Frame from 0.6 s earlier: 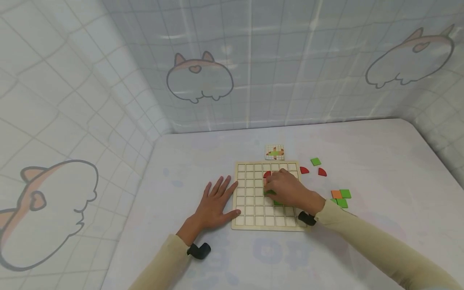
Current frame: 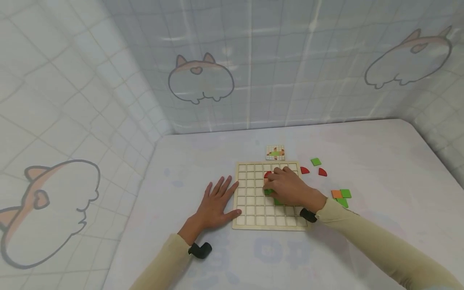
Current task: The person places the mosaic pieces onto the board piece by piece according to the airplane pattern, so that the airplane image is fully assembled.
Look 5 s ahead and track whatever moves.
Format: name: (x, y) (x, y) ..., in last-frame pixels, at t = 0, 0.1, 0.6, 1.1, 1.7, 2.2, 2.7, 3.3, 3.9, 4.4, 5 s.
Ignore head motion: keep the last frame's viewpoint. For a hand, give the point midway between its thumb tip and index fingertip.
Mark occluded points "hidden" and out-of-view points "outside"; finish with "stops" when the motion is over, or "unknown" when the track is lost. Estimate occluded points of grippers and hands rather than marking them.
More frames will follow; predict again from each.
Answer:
green square tile: (331, 201) (331, 201) (331, 201) (331, 201) (331, 201) (331, 203) (324, 198) (299, 191) (271, 199) stops
right hand: (262, 194) (263, 195) (284, 197) (300, 197) (311, 199) (326, 207) (321, 203) (295, 194) (267, 203) (265, 203) (263, 203)

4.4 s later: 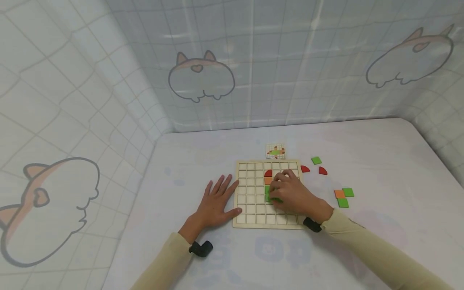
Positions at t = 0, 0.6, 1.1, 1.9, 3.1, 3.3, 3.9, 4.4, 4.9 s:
orange square tile: (339, 194) (339, 194) (339, 194) hidden (324, 194) (305, 197) (276, 208) (271, 209) (270, 208)
right hand: (265, 202) (264, 201) (276, 199) (321, 199) (310, 197) (298, 202) (267, 212) (262, 212) (267, 212)

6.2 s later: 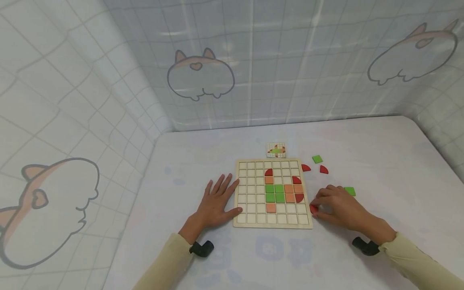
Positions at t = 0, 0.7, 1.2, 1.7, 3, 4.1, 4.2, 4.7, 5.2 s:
red quarter-circle tile: (314, 209) (295, 208) (273, 217) stops
green square tile: (350, 204) (350, 204) (350, 204) (350, 204) (350, 204) (350, 203) (351, 202) (343, 199) (303, 189)
right hand: (309, 214) (288, 212) (268, 221) (265, 223) (297, 215) (347, 209) (349, 209) (339, 205) (297, 193)

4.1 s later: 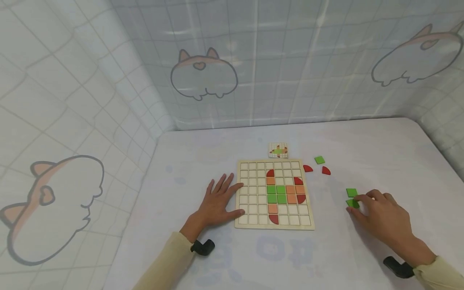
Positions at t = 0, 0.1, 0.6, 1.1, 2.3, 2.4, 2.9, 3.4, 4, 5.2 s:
green square tile: (352, 204) (353, 204) (345, 200) (305, 189) (262, 191) stops
red quarter-circle tile: (307, 168) (307, 168) (307, 168) (307, 168) (307, 168) (307, 168) hidden hidden (307, 168) (266, 174)
right hand: (349, 210) (352, 210) (341, 206) (299, 194) (254, 195) (255, 194) (276, 180) (300, 175) (304, 171) (262, 174)

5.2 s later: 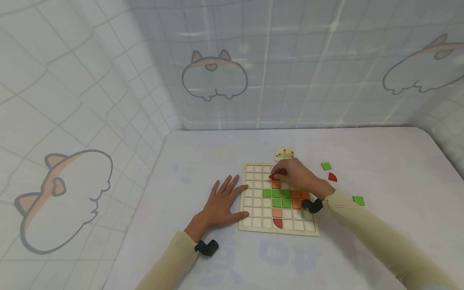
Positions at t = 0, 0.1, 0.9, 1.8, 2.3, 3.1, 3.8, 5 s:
red quarter-circle tile: (273, 177) (266, 182) (258, 194) stops
green square tile: (358, 201) (358, 201) (358, 201) (359, 200) (359, 200) (338, 195) (283, 197) (266, 202)
right hand: (268, 177) (261, 182) (253, 193) (304, 198) (342, 202) (332, 201) (271, 202) (259, 210)

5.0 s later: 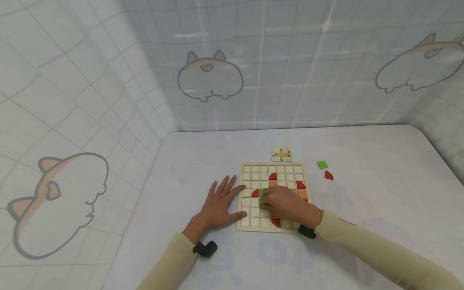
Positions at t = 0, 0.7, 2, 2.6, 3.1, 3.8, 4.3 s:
green square tile: (323, 164) (323, 164) (322, 164) (311, 167) (277, 190) (255, 203) (255, 203)
right hand: (256, 210) (258, 208) (318, 168) (306, 171) (268, 192) (250, 208) (247, 207)

